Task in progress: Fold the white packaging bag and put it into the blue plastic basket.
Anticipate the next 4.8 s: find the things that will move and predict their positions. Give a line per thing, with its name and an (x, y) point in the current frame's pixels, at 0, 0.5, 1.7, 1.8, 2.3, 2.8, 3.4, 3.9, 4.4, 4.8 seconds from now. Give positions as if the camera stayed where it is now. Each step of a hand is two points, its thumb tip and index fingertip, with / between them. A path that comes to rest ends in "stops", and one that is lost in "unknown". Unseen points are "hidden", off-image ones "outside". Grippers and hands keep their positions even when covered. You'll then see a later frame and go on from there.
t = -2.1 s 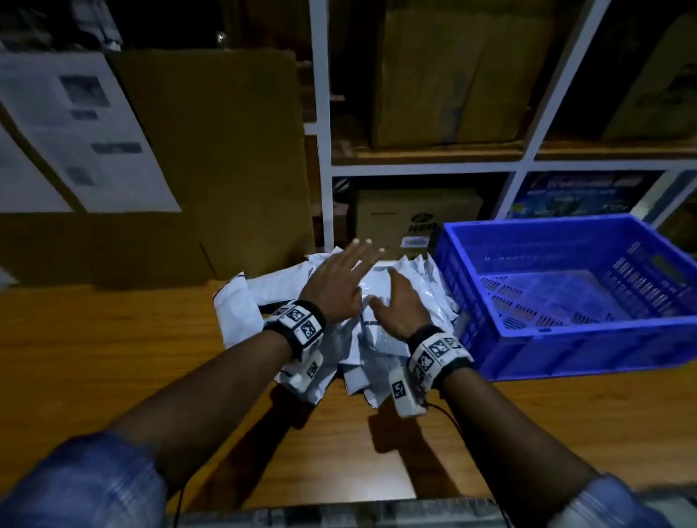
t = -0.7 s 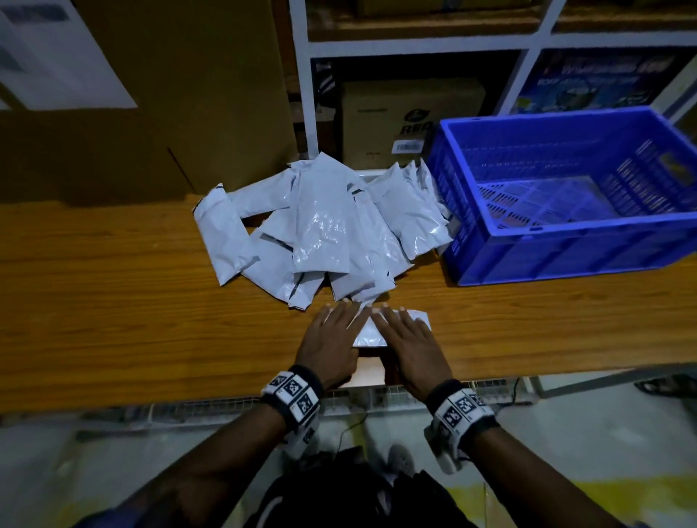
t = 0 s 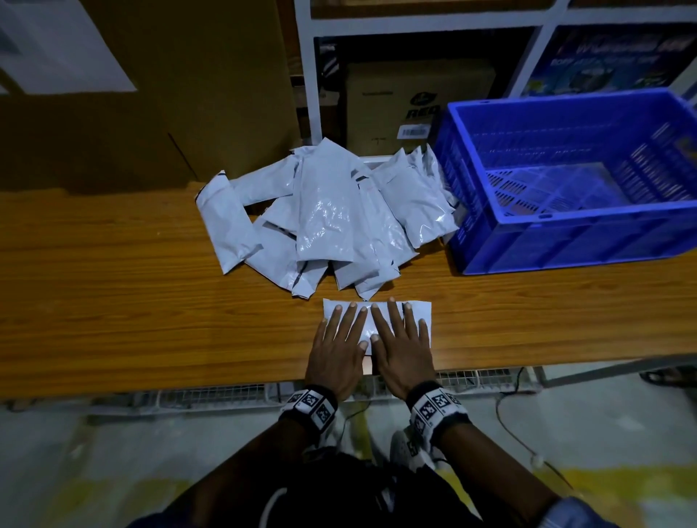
right hand: (377, 336)/(378, 306) (376, 337)/(377, 307) (382, 334)/(383, 304) (378, 335)/(379, 305) (375, 337)/(378, 309) (383, 333)/(392, 305) (373, 332)/(375, 302) (375, 334)/(375, 306) (376, 335)/(375, 307) (382, 335)/(385, 298)

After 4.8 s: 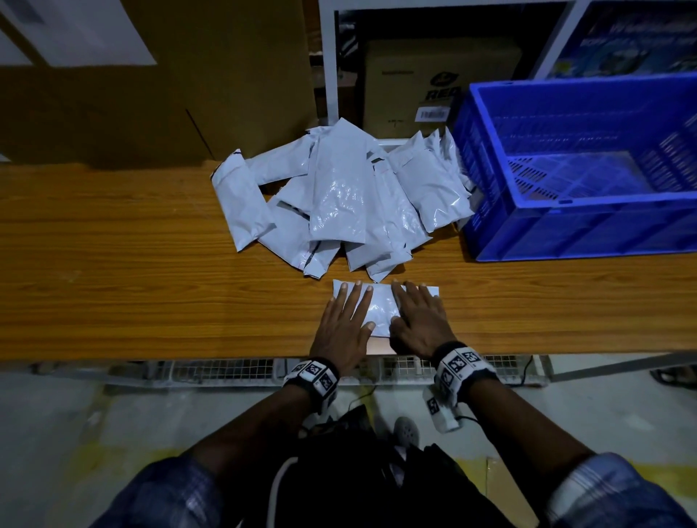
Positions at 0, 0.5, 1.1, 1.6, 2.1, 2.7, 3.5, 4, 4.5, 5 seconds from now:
white packaging bag: (384, 308) (373, 301) (373, 311) stops
left hand: (371, 323)/(367, 287) (358, 311)/(354, 280) (369, 333)/(362, 293) (367, 324)/(364, 294) (368, 318)/(362, 287) (365, 319)/(364, 293) stops
right hand: (392, 317)/(397, 281) (393, 304)/(393, 287) (374, 335)/(380, 301) (380, 317)/(380, 288) (374, 320)/(375, 291) (374, 316)/(373, 289) (380, 315)/(376, 291) (378, 323)/(377, 293) stops

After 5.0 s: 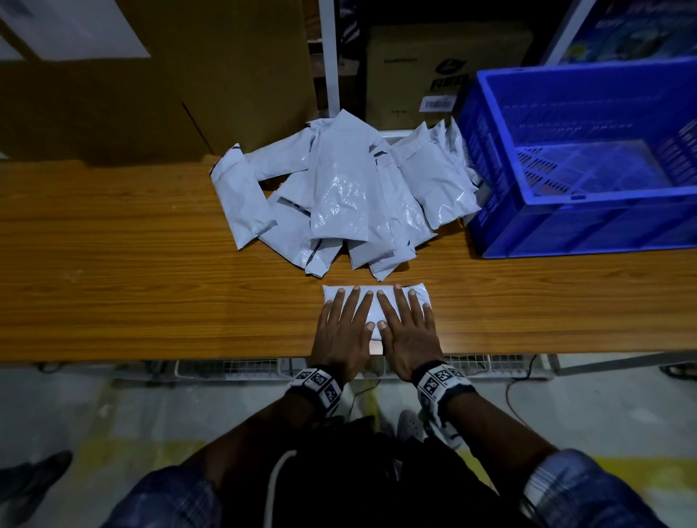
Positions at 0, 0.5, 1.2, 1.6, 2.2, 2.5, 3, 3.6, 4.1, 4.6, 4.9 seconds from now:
white packaging bag: (377, 310) (374, 310) (373, 299) (411, 211) outside outside outside outside (688, 157) stops
left hand: (368, 324)/(366, 294) (364, 339)/(368, 296) (344, 324)/(358, 274) (376, 225)/(407, 176) (659, 73)/outside (693, 93)/outside (683, 137)/(678, 138) (693, 133)/outside outside (475, 170)/(480, 140) (371, 226)/(372, 203)
right hand: (385, 323)/(385, 294) (375, 326)/(380, 295) (391, 313)/(371, 274) (439, 234)/(428, 180) outside outside outside/(695, 139) outside outside (484, 176)/(488, 140) (388, 234)/(392, 208)

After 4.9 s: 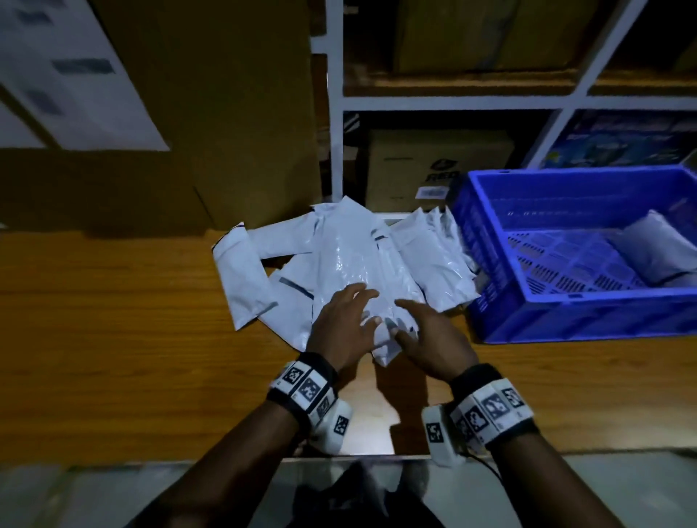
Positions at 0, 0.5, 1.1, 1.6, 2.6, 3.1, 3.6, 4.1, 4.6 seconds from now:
white packaging bag: (431, 259) (429, 252) (432, 264) (408, 376) (399, 413) stops
left hand: (376, 318)/(376, 293) (407, 281)/(418, 254) (408, 278)/(441, 237) (382, 390)/(399, 359) (389, 431)/(383, 392) (388, 438)/(384, 398) (387, 426)/(382, 389) (386, 428)/(381, 390) (390, 437)/(382, 396)
right hand: (394, 329)/(397, 299) (426, 285)/(442, 257) (430, 284)/(437, 263) (409, 395)/(417, 344) (398, 441)/(398, 401) (400, 426)/(400, 391) (399, 422)/(397, 388) (405, 421)/(409, 386) (405, 426)/(407, 389)

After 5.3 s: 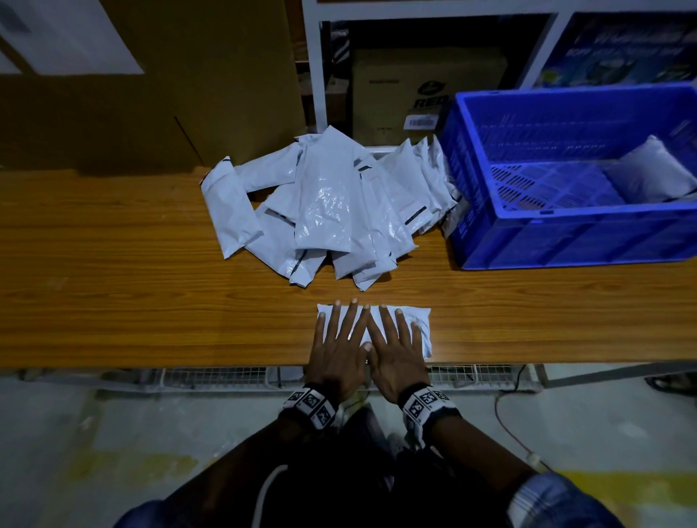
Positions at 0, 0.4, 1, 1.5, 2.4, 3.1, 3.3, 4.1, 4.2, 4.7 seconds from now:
left hand: (364, 344)/(361, 312) (365, 350)/(360, 317) (369, 342)/(361, 312) (362, 347)/(360, 314) (369, 348)/(356, 307) (349, 357)/(356, 327) (364, 350)/(358, 314) (361, 333)/(360, 304) (359, 334)/(358, 304) (363, 329)/(362, 301)
right hand: (369, 343)/(370, 313) (376, 338)/(373, 310) (375, 343)/(375, 312) (376, 343)/(375, 313) (382, 349)/(382, 303) (372, 357)/(370, 308) (373, 334)/(377, 302) (373, 325)/(372, 298) (370, 328)/(368, 302) (371, 331)/(369, 305)

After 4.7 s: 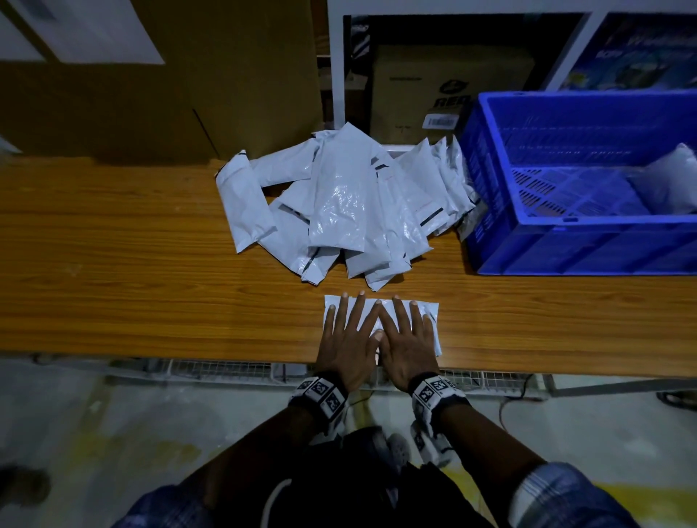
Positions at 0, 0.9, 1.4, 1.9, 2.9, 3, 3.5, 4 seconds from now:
white packaging bag: (381, 323) (381, 324) (382, 325) (381, 325) (382, 307) (383, 293) (415, 205) (632, 111)
left hand: (375, 331)/(375, 303) (374, 333)/(371, 302) (375, 336)/(372, 306) (376, 341)/(373, 308) (366, 321)/(371, 279) (358, 311)/(369, 269) (393, 212)/(414, 172) (600, 113)/(611, 109)
right hand: (383, 334)/(381, 307) (384, 330)/(388, 301) (390, 328)/(391, 300) (390, 334)/(391, 305) (392, 323)/(382, 291) (393, 312)/(380, 288) (443, 221)/(433, 170) (646, 150)/(648, 107)

